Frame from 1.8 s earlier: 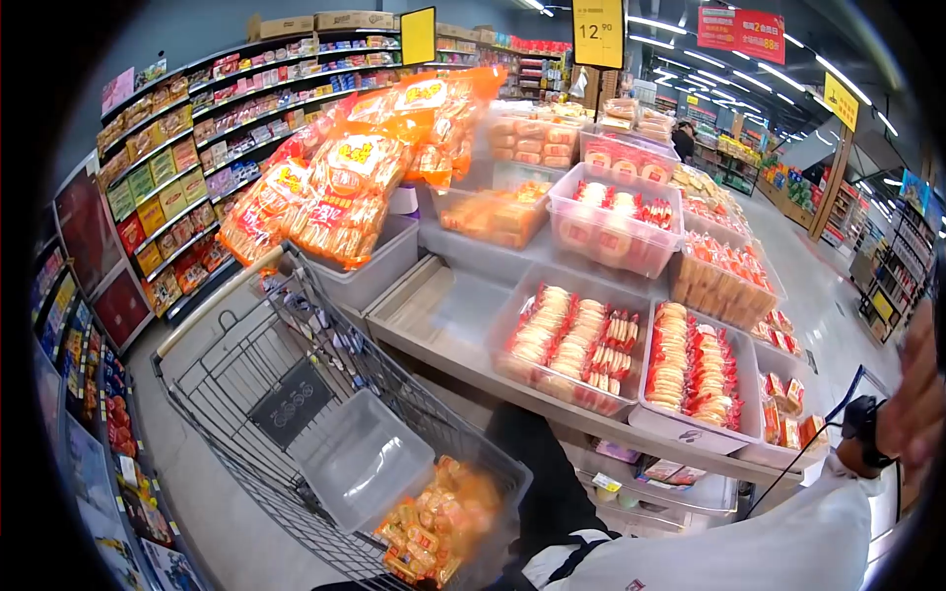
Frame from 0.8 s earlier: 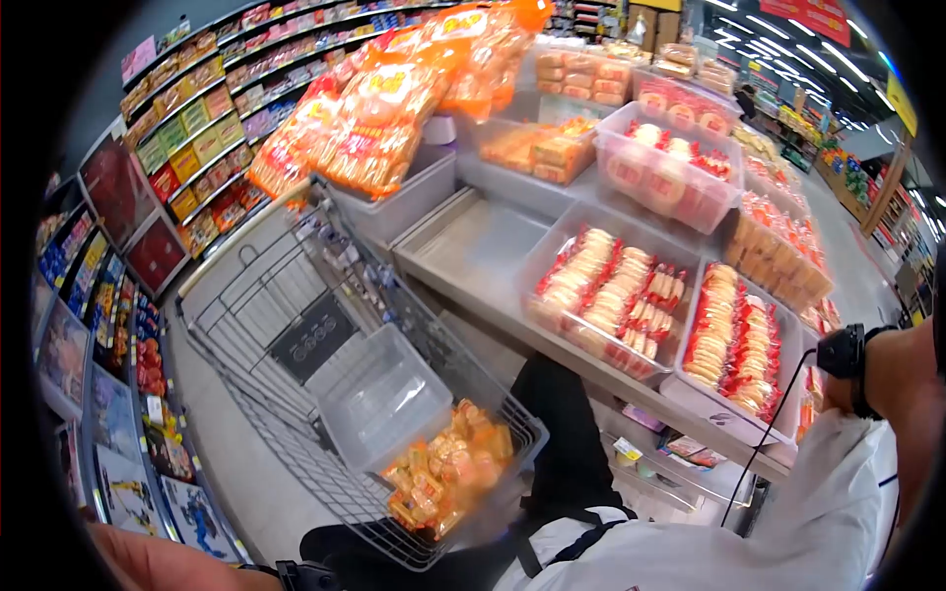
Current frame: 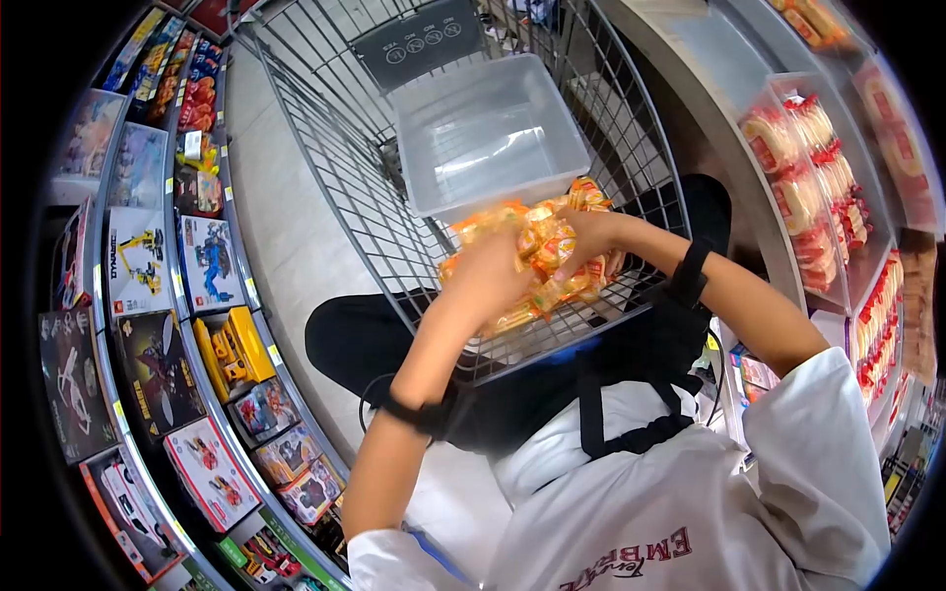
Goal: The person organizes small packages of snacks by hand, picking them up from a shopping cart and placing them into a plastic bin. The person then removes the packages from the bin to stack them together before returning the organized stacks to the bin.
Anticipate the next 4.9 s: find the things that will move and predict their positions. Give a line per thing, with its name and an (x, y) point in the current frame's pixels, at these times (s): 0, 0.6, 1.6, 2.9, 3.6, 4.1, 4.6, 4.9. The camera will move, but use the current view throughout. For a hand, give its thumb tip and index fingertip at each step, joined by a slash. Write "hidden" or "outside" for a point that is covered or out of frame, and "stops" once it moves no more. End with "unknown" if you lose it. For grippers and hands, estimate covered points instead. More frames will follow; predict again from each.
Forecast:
bunch of orange rice cracker packs: hidden (545, 266) (535, 103) (531, 260) (538, 222) (544, 224) (564, 243) (568, 241)
left hand: (531, 269)/(513, 232) (513, 289)/(514, 257) (435, 100)/(466, 116) (482, 213)/(472, 182) (494, 212)/(510, 189) (513, 224)/(508, 195) (567, 251)/(564, 216) (569, 246)/(558, 204)
right hand: (560, 278)/(565, 211) (557, 297)/(540, 253) (555, 116)/(556, 60) (570, 319)/(558, 281) (566, 230)/(571, 191) (578, 233)/(580, 196) (599, 238)/(590, 170) (607, 183)/(593, 178)

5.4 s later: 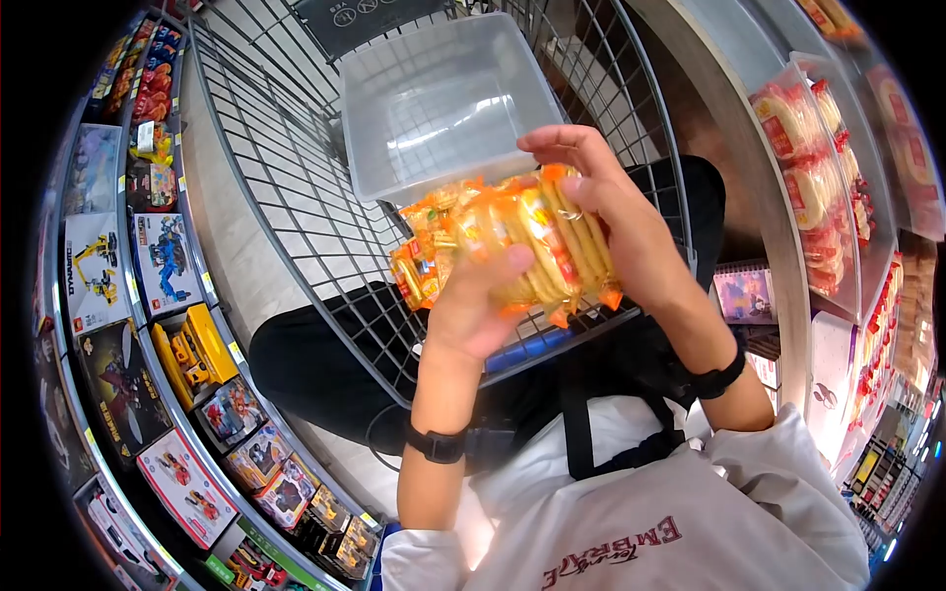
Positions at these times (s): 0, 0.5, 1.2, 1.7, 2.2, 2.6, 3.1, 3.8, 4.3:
bunch of orange rice cracker packs: (535, 241) (505, 236) (428, 229) (436, 229) (491, 228) (492, 213) stops
left hand: (529, 251)/(529, 193) (449, 237)/(486, 170) (333, 274)/(404, 183) (338, 268)/(416, 182) (415, 240)/(463, 174) (450, 230)/(451, 173) (492, 222)/(429, 167) (467, 217)/(448, 171) (382, 216)/(442, 156)
right hand: (575, 183)/(540, 132) (550, 143)/(520, 123) (580, 297)/(562, 282) (581, 274)/(564, 254) (585, 173)/(492, 120) (535, 176)/(502, 163) (566, 138)/(498, 142) (577, 205)/(505, 184) (569, 165)/(469, 169)

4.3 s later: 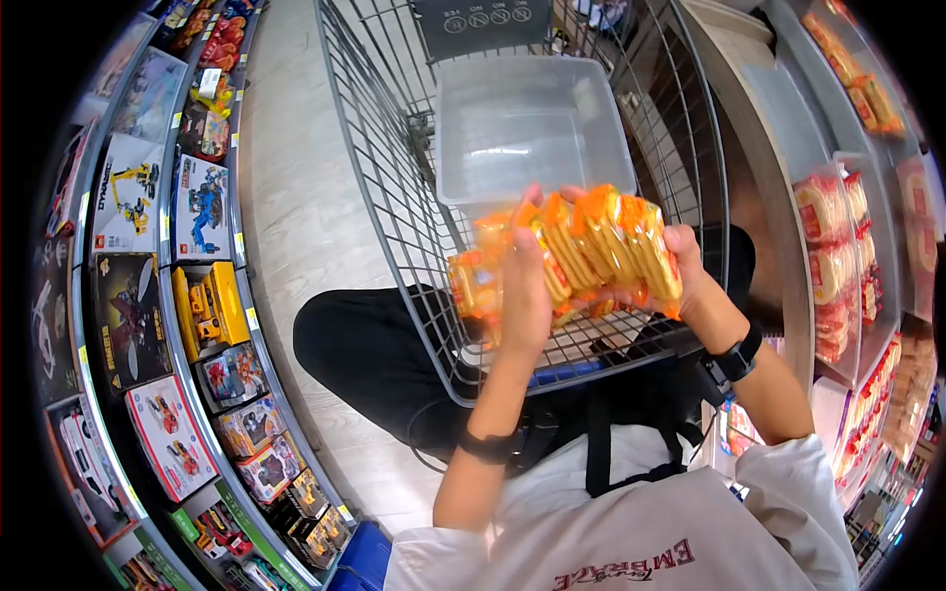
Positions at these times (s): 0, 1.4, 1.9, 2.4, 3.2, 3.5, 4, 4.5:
bunch of orange rice cracker packs: (594, 248) (468, 121) (474, 121) stops
left hand: (509, 223)/(550, 184) (408, 168)/(406, 146) (402, 171)/(406, 139) (416, 176)/(405, 137) (410, 175)/(404, 140) (403, 170)/(405, 140) stops
right hand: (665, 222)/(575, 202) (480, 150)/(453, 103) (480, 140)/(480, 91) (472, 114)/(485, 113) (495, 142)/(484, 135) (496, 137)/(491, 135) (481, 126)/(497, 123) (547, 282)/(531, 234)

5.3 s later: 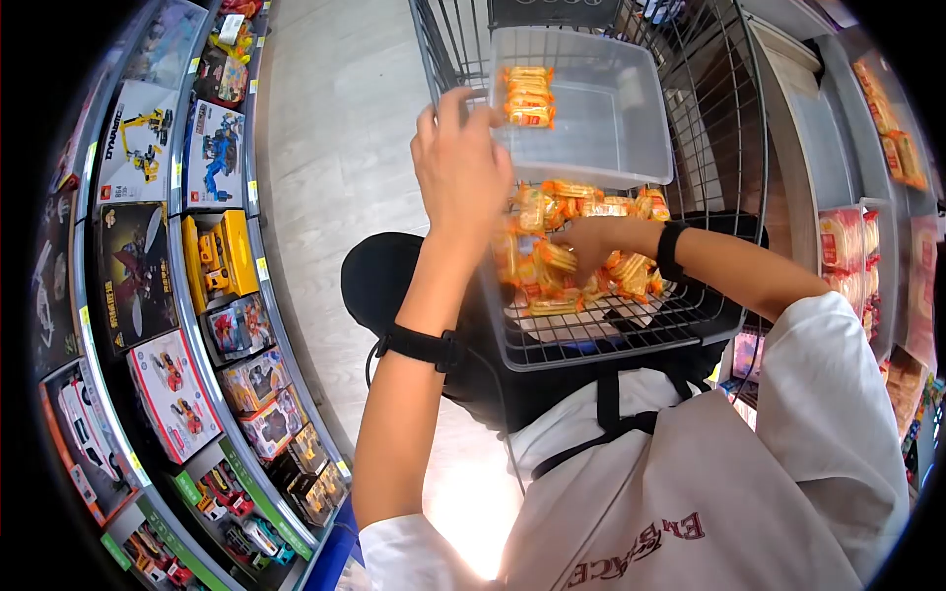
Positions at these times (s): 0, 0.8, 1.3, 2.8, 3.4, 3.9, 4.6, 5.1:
bunch of orange rice cracker packs: hidden hidden hidden (612, 212) (645, 257) (614, 229) (628, 223) (616, 229)
left hand: (487, 136)/(494, 121) (488, 136)/(496, 124) (487, 137)/(495, 125) (593, 207)/(554, 166) (673, 276)/(651, 188) (599, 233)/(562, 179) (595, 220)/(568, 190) (617, 231)/(558, 193)
right hand: (586, 286)/(560, 248) (577, 291)/(576, 265) (579, 291)/(579, 274) (653, 262)/(626, 218) (676, 350)/(644, 357) (684, 229)/(651, 189) (661, 237)/(653, 201) (638, 252)/(632, 218)

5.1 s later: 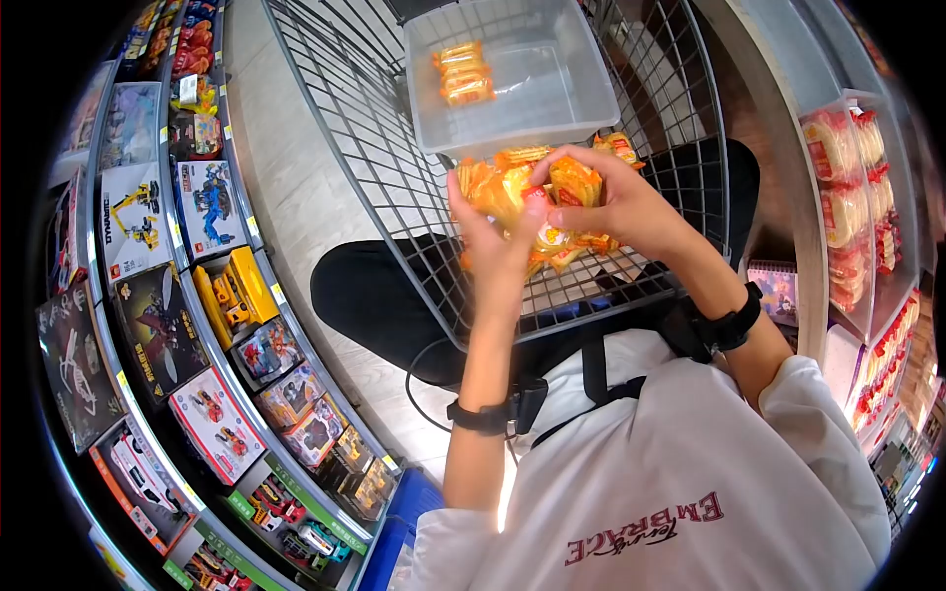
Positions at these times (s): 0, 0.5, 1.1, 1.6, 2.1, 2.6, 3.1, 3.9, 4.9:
bunch of orange rice cracker packs: (529, 192) (536, 191) (542, 200) (530, 212) (555, 205) (559, 141) (548, 87) (486, 115) (483, 122)
left hand: (527, 195)/(473, 170) (537, 188)/(480, 161) (544, 220)/(467, 167) (484, 232)/(480, 163) (602, 252)/(570, 194) (592, 197)/(533, 98) (554, 126)/(561, 21) (468, 146)/(508, 92) (476, 113)/(495, 105)
right hand: (554, 212)/(538, 177) (564, 188)/(546, 150) (574, 262)/(519, 160) (541, 281)/(529, 141) (552, 245)/(538, 181) (571, 183)/(573, 106) (565, 171)/(559, 97) (584, 150)/(571, 132) (584, 146)/(575, 128)

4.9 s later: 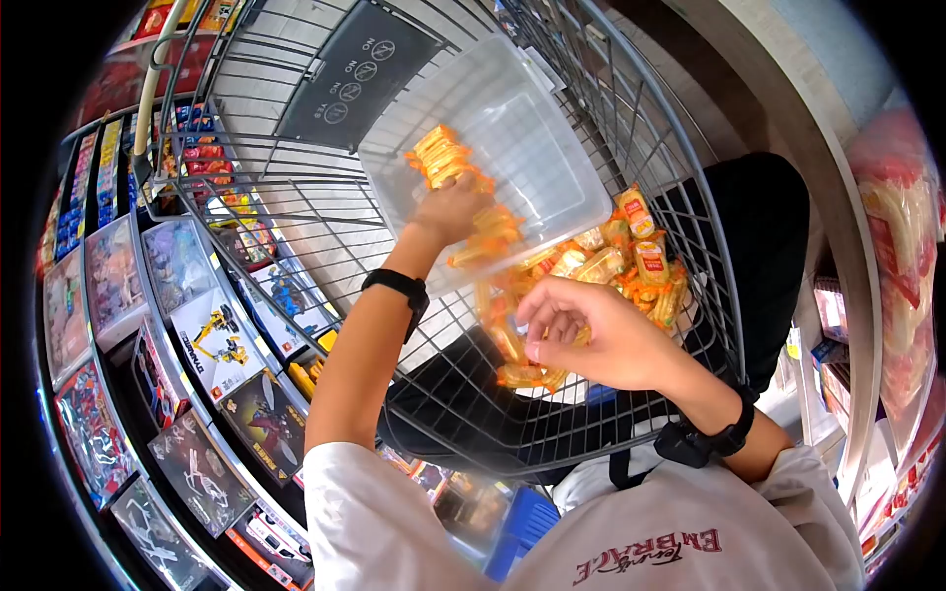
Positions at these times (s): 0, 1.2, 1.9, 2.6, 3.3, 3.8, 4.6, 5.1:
bunch of orange rice cracker packs: (480, 225) (474, 214) (468, 205) (471, 212) (475, 217) stops
left hand: (469, 219)/(487, 198) (503, 239)/(513, 208) (502, 232)/(493, 223) (498, 249)/(485, 228) (499, 250)/(493, 218) (495, 258)/(511, 228) (482, 241)/(495, 217) (469, 245)/(489, 221)

